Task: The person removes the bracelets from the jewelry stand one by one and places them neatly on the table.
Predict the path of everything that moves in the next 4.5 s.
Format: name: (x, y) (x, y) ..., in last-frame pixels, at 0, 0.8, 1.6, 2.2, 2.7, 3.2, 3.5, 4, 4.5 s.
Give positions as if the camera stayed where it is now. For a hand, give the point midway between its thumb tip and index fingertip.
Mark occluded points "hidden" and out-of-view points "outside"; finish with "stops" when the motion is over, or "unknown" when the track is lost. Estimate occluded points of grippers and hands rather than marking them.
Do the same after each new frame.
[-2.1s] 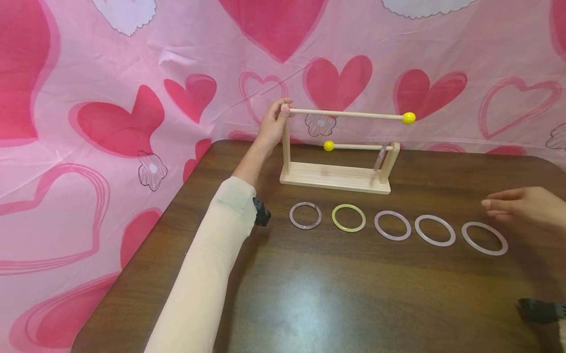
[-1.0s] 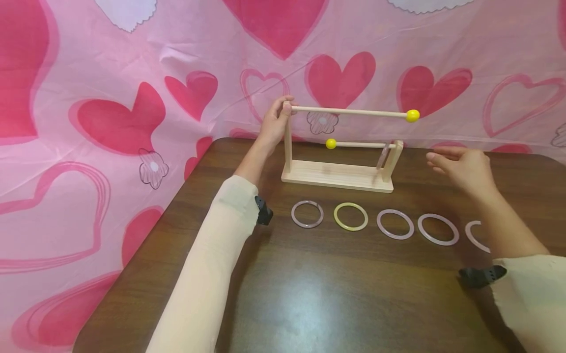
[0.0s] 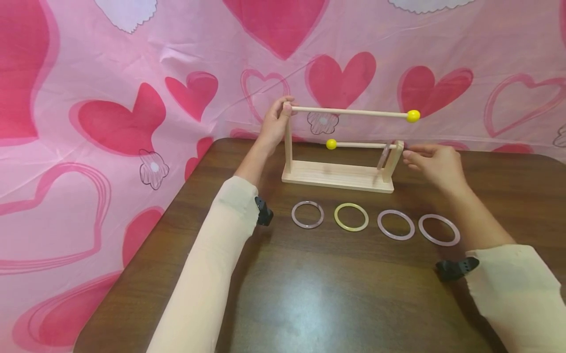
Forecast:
translucent mauve bangle: (385, 156) (385, 156) (385, 157) (382, 156) (376, 156) (371, 153) (369, 152) (365, 153) (357, 151)
right hand: (410, 150) (399, 151) (384, 157) (389, 157) (386, 158) (383, 157) (380, 155) (376, 154) (368, 153)

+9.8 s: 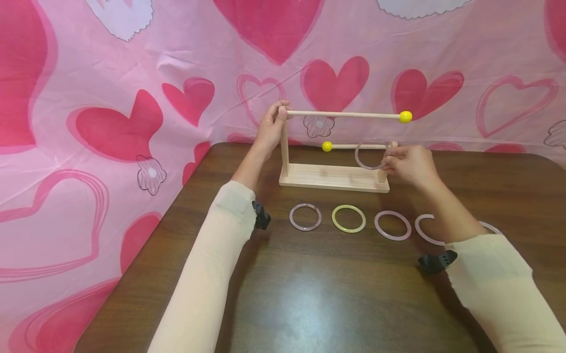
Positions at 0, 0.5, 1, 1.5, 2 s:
translucent mauve bangle: (371, 153) (382, 154) (388, 154) (396, 156) hidden
right hand: (389, 156) (401, 158) (406, 159) (414, 160) unknown

